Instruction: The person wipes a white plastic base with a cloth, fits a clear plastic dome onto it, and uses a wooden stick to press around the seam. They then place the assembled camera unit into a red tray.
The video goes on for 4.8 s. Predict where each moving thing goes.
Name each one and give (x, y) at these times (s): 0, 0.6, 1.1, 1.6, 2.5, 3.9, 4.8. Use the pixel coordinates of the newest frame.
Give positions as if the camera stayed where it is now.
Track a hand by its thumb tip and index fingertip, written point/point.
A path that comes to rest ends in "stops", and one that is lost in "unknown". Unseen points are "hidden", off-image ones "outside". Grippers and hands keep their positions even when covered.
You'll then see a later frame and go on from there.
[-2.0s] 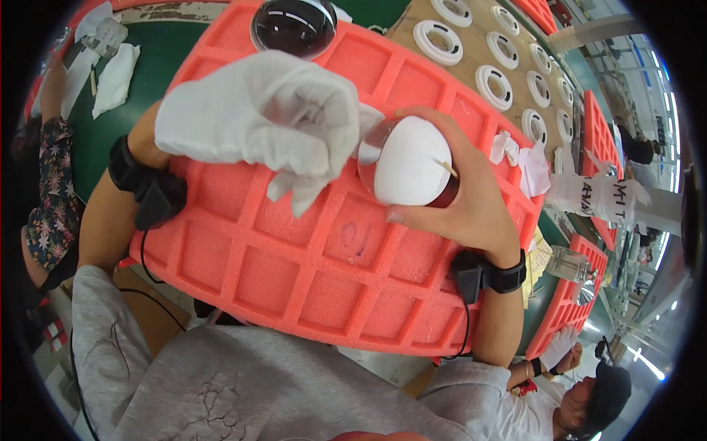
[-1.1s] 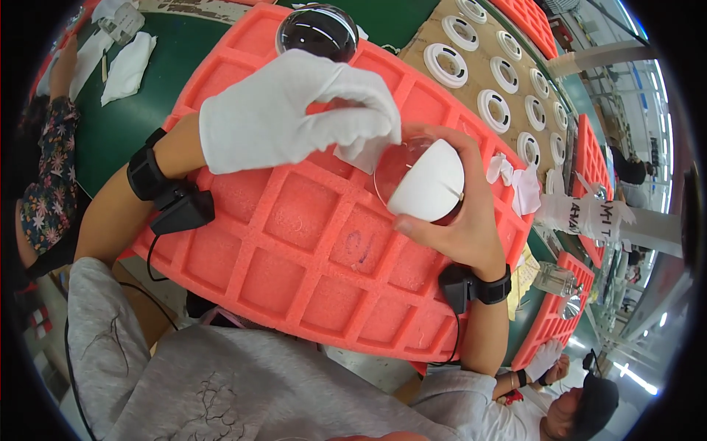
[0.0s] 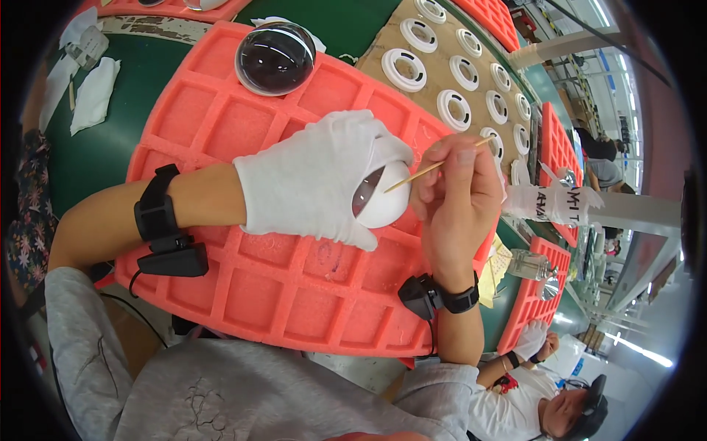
white and clear dome housing: (381, 194) (379, 203) (379, 212) (378, 214) (382, 211) (358, 181) (360, 184)
thin wooden stick: (439, 164) (437, 164) (435, 179) (421, 163) (419, 156) (339, 243) (339, 243)
left hand: (369, 232)/(397, 165) (364, 231)/(387, 180) (367, 219)/(393, 177) (366, 218)/(391, 177) (377, 215)/(384, 184) (309, 181)/(330, 168) (306, 175)/(331, 155)
right hand: (470, 145)/(440, 161) (412, 163)/(400, 172) (407, 175)/(400, 171) (393, 167)/(387, 172) (397, 154)/(388, 167) (335, 219)/(357, 140) (336, 218)/(361, 146)

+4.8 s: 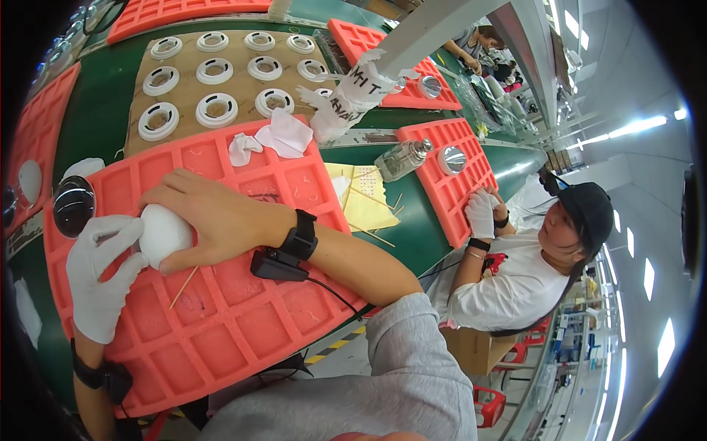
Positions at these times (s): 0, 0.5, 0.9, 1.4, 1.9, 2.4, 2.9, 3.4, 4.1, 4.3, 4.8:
white and clear dome housing: (165, 236) (160, 238) (172, 233) (170, 235) (164, 239) (168, 233) (176, 225) (165, 221) stops
small white wiping cloth: hidden hidden hidden hidden hidden (153, 259) (152, 238) (131, 253) hidden hidden hidden
left hand: (136, 260)/(133, 237) (128, 253)/(128, 236) (144, 253)/(141, 238) (139, 256)/(140, 241) (135, 257)/(129, 248) (140, 258)/(132, 246) (140, 273)/(135, 263) (121, 242)/(117, 233) (168, 194)/(164, 89) (216, 259)/(204, 117) (158, 234)/(156, 132)
right hand: (173, 271)/(147, 211) (171, 274)/(145, 209) (185, 270)/(147, 207) (184, 269)/(146, 206) (180, 273)/(141, 208) (184, 274)/(143, 208) (194, 267)/(149, 200) (177, 253)/(135, 192) (147, 337)/(148, 309) (172, 378)/(172, 350) (169, 352)/(177, 324)

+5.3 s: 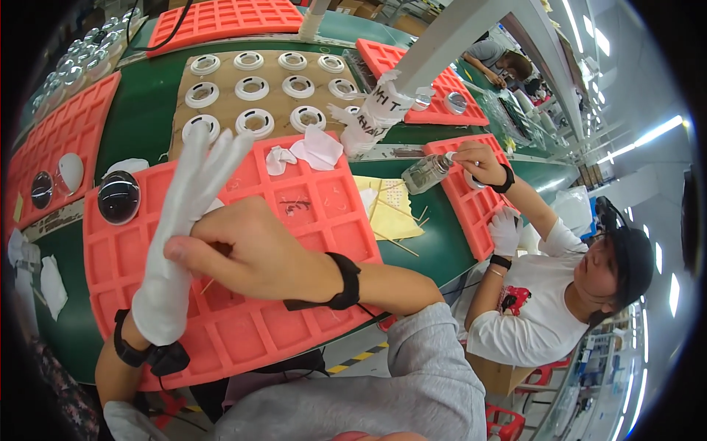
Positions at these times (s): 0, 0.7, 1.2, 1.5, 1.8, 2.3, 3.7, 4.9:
white and clear dome housing: (214, 209) (214, 209) (214, 209) (214, 209) (214, 209) (214, 209) (211, 228) (229, 233)
thin wooden stick: (209, 284) (209, 284) hidden hidden hidden hidden (224, 191) (214, 189)
left hand: (124, 268)/(201, 133) (184, 296)/(217, 139) (208, 272)/(212, 123) (200, 207)/(192, 116) (212, 216)/(182, 123) (151, 198)/(136, 138) (217, 265)/(217, 212) (231, 247)/(223, 228)
right hand: (178, 249)/(193, 256) (194, 251)/(202, 262) (198, 255)/(197, 249) (203, 284)/(201, 269) (196, 301)/(207, 286) (174, 307)/(180, 294) (216, 165)/(214, 188) (199, 198)/(211, 198)

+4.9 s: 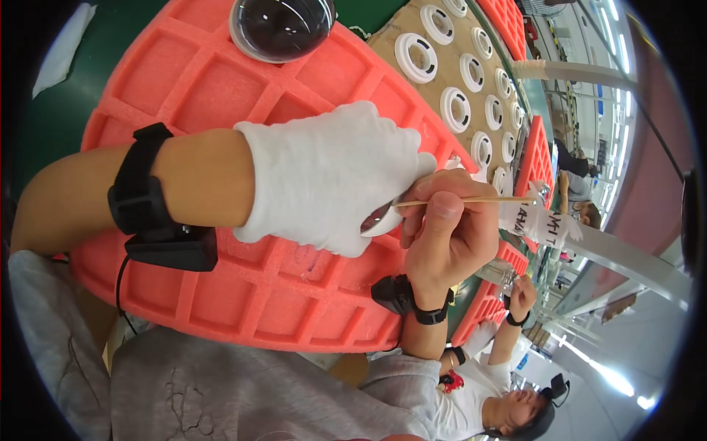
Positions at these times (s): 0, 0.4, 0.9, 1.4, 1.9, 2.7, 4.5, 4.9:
white and clear dome housing: (384, 215) (377, 220) (381, 214) (377, 211) (373, 216) (373, 212) (407, 218) (374, 192)
thin wooden stick: (462, 201) (454, 213) (454, 199) (457, 211) (448, 211) (446, 208) hidden hidden
left hand: (361, 220)/(373, 194) (352, 222)/(376, 196) (351, 229)/(370, 198) (357, 224)/(384, 192) (353, 225)/(394, 190) (350, 221)/(380, 191) (344, 216)/(382, 202) (317, 177)/(364, 182)
right hand: (446, 194)/(432, 188) (426, 213)/(417, 201) (412, 204)/(408, 207) (407, 200)/(407, 199) (377, 211)/(382, 203) (417, 201)/(399, 199) (383, 194)/(398, 145) (324, 216)/(375, 126)

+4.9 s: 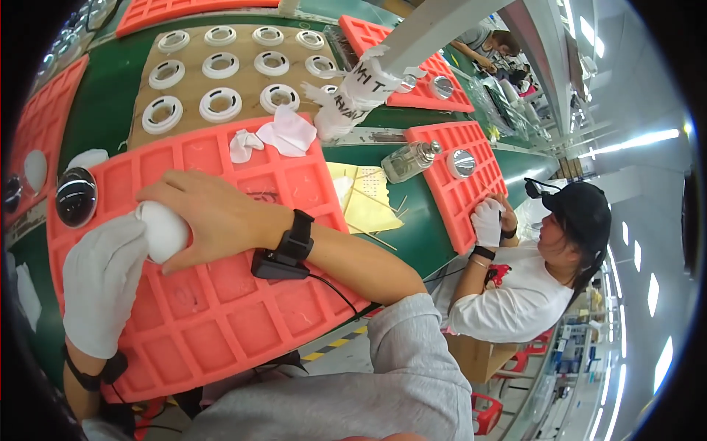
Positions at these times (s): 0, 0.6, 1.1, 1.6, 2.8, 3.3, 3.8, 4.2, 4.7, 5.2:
white and clear dome housing: (162, 232) (174, 226) (172, 224) (173, 224) (173, 225) (175, 218) (166, 226) (166, 229) (183, 224) (183, 223)
small white wiping cloth: hidden (152, 259) (147, 254) (141, 217) hidden hidden (150, 250) (147, 257) hidden hidden
left hand: (134, 255)/(137, 238) (145, 250)/(136, 240) (142, 247)/(139, 242) (143, 245)/(128, 247) (139, 253)/(135, 245) (141, 272)/(134, 268) (134, 239)/(134, 229) (137, 259)/(134, 241) (189, 256)/(180, 191) (193, 248)/(179, 207)
right hand: (173, 268)/(141, 198) (184, 265)/(153, 199) (185, 263)/(153, 196) (186, 262)/(154, 196) (186, 261)/(149, 199) (188, 256)/(152, 195) (178, 236)/(154, 191) (181, 200)/(163, 186) (206, 178)/(197, 168) (129, 125)/(116, 157)

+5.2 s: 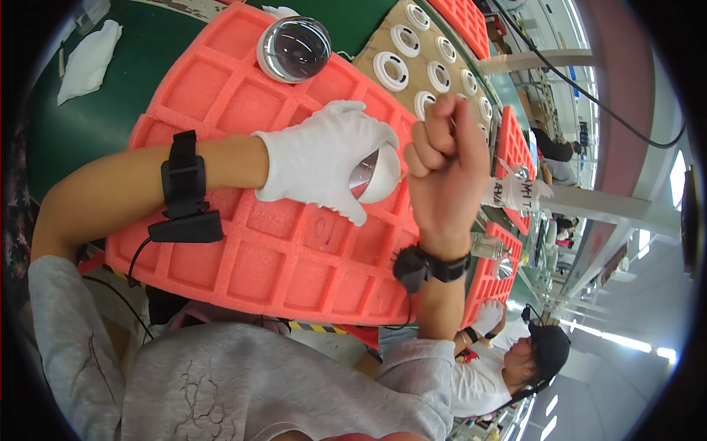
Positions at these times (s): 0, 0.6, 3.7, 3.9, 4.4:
white and clear dome housing: (374, 174) (379, 188) (371, 182) stops
left hand: (364, 197)/(384, 161) (356, 187)/(352, 182) (355, 199)/(381, 166) (345, 210)/(372, 172) (354, 208)/(378, 165)
right hand: (468, 107)/(444, 110) (479, 85)/(434, 114) (459, 88)/(446, 143) (440, 78)/(438, 136) unknown

